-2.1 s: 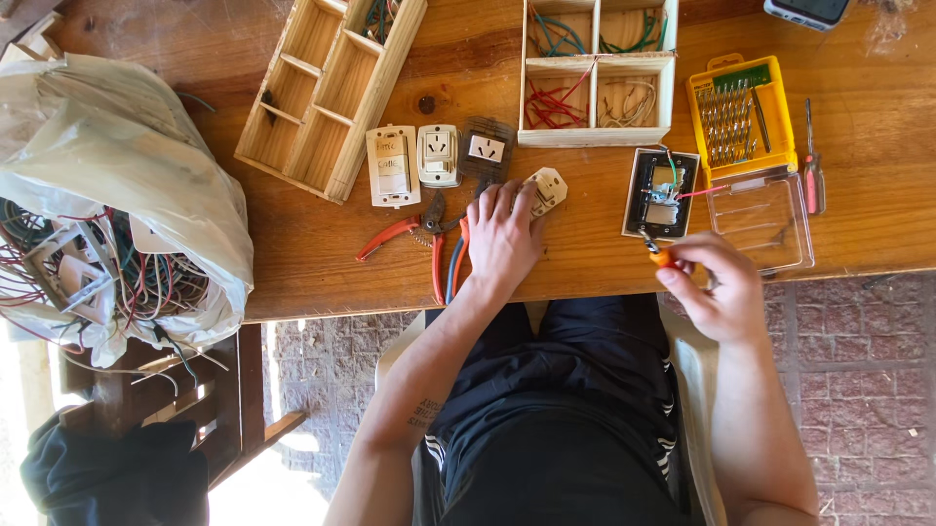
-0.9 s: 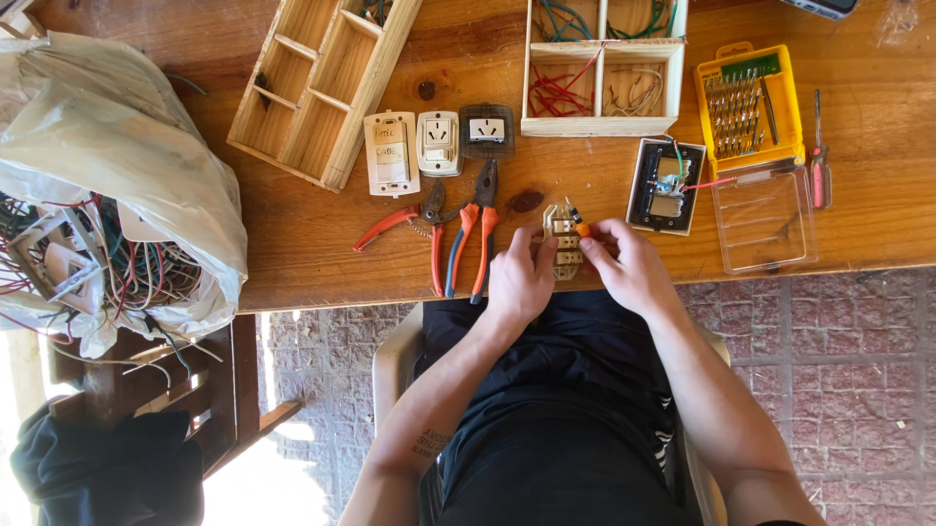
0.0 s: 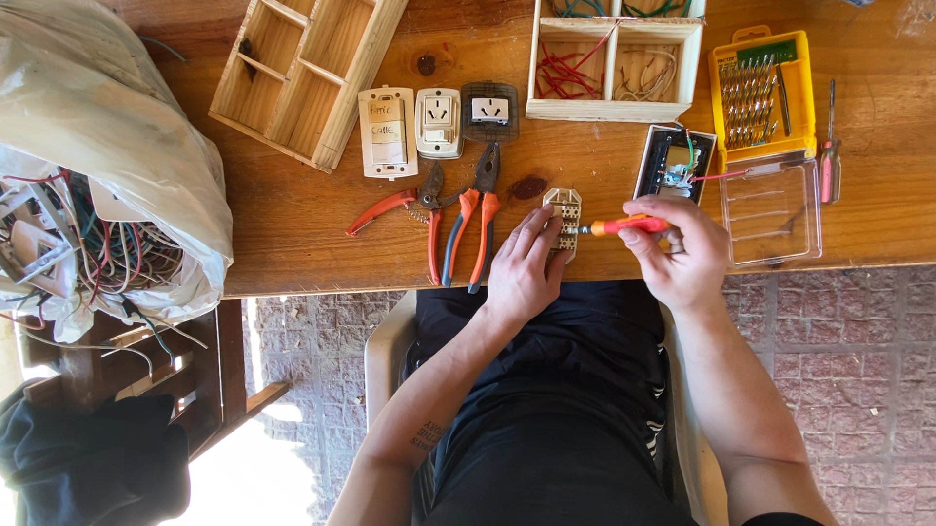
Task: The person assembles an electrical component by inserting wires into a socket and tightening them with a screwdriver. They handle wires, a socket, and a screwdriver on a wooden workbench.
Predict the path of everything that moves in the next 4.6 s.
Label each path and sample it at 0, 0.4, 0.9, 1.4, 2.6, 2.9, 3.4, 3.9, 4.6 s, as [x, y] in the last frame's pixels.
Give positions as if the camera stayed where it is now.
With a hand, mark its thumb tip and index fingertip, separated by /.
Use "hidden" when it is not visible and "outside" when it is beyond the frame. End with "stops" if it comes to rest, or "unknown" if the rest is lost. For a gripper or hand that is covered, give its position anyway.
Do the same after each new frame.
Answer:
orange-red screwdriver: [617, 226] [604, 224] [598, 226] stops
right hand: [625, 224]/[641, 202] [603, 221]/[616, 207] [597, 224]/[600, 210] [591, 223]/[598, 211] [614, 225]/[601, 218] [620, 225]/[605, 218] [606, 225]/[604, 208] [611, 232]/[609, 218] [605, 226]/[607, 210]

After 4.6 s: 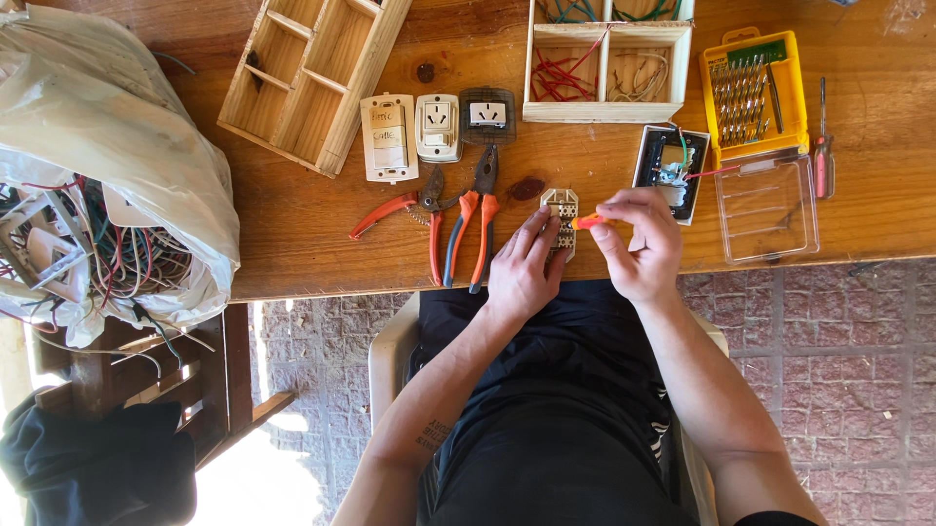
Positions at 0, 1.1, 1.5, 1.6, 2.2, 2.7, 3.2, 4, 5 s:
orange-red screwdriver: [589, 222] [593, 221] [591, 223] [593, 220] [593, 232] [601, 227] [602, 227] [604, 234] [592, 238]
right hand: [599, 223]/[601, 207] [615, 219]/[599, 210] [611, 227]/[609, 216] [617, 218]/[608, 208] [610, 228]/[609, 217] [621, 231]/[609, 207] [615, 234]/[623, 220] [614, 237]/[626, 218] [606, 243]/[598, 232]

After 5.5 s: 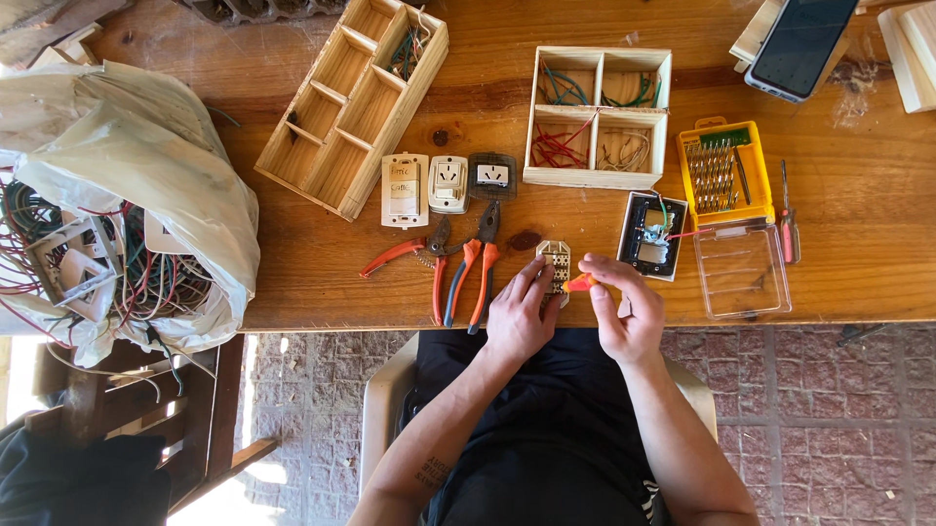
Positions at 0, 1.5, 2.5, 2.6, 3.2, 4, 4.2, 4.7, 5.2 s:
right hand: [595, 285]/[588, 277] [601, 288]/[606, 277] [601, 291]/[602, 284] [605, 284]/[594, 279] [605, 286]/[594, 279] [604, 287]/[605, 277] [605, 287]/[605, 274] stops

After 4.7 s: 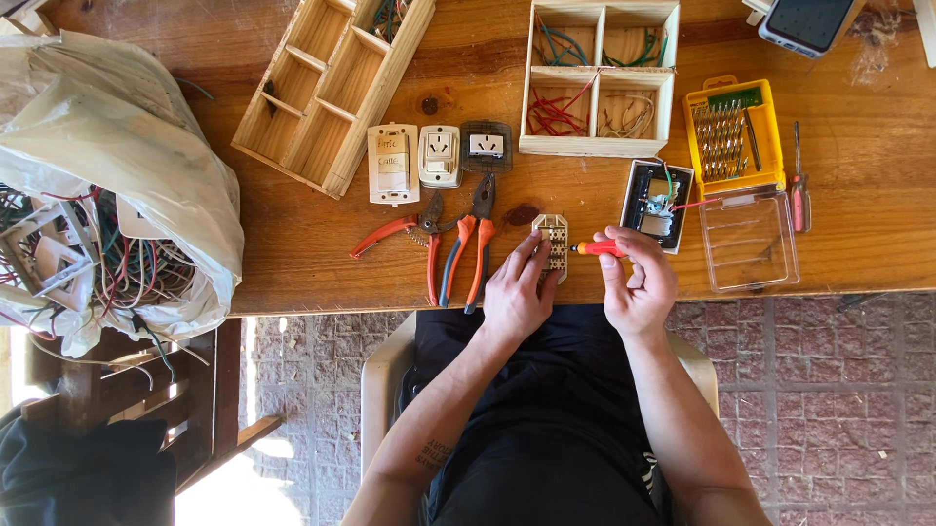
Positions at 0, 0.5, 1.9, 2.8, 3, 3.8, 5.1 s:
orange-red screwdriver: [597, 248] [595, 249] [590, 239] [589, 242] [589, 237] [594, 229] [590, 214]
right hand: [603, 256]/[615, 242] [598, 257]/[610, 242] [612, 240]/[599, 231] [581, 249]/[595, 240] [584, 241]/[599, 235] [604, 230]/[607, 222] [609, 217]/[599, 207]

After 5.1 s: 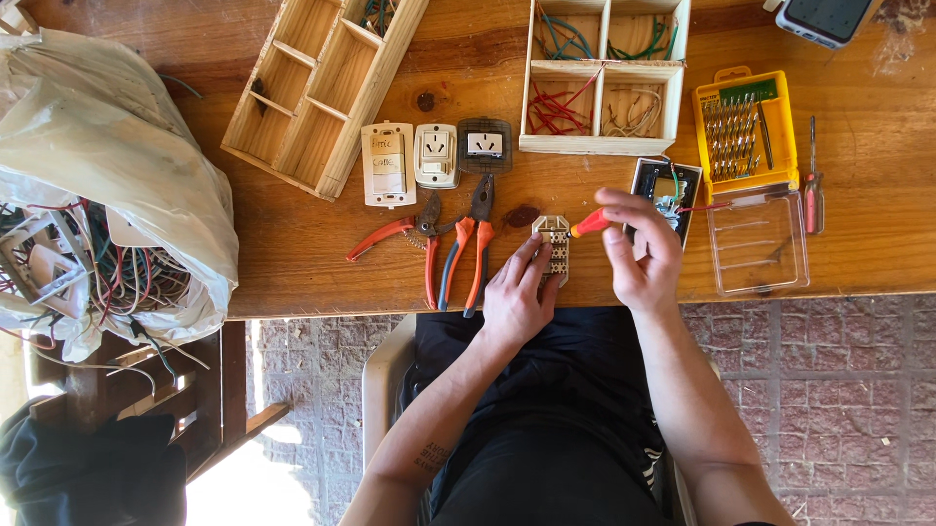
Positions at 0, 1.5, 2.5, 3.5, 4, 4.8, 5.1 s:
right hand: [611, 226]/[601, 215] [596, 227]/[587, 208] [619, 222]/[606, 211] [596, 227]/[607, 205] [592, 231]/[607, 219] [596, 235]/[584, 228] [594, 236]/[583, 227]

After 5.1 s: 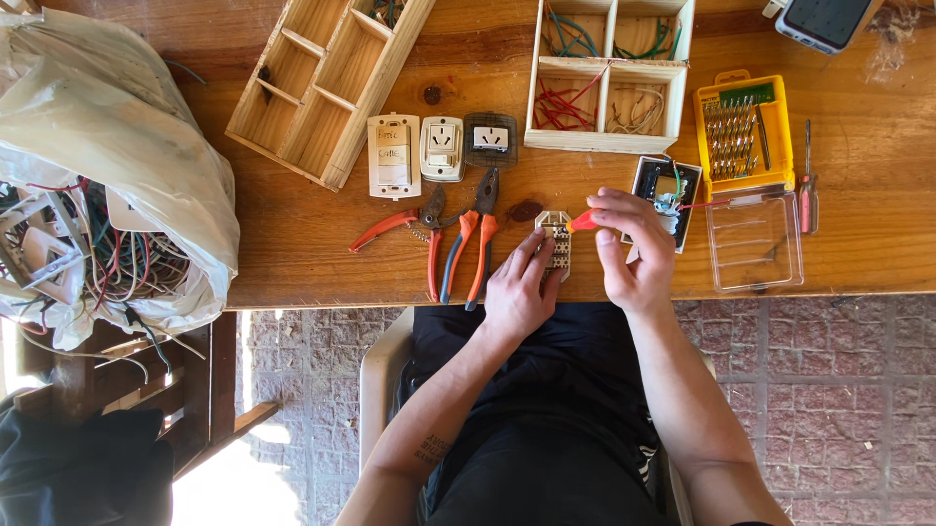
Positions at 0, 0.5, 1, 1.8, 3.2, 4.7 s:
orange-red screwdriver: [585, 222] [588, 227] [586, 221] [585, 227] [605, 225] [587, 212]
right hand: [601, 226]/[590, 218] [600, 230]/[599, 223] [603, 222]/[598, 220] [595, 227]/[600, 222] [606, 242]/[606, 244] [615, 90]/[612, 99]

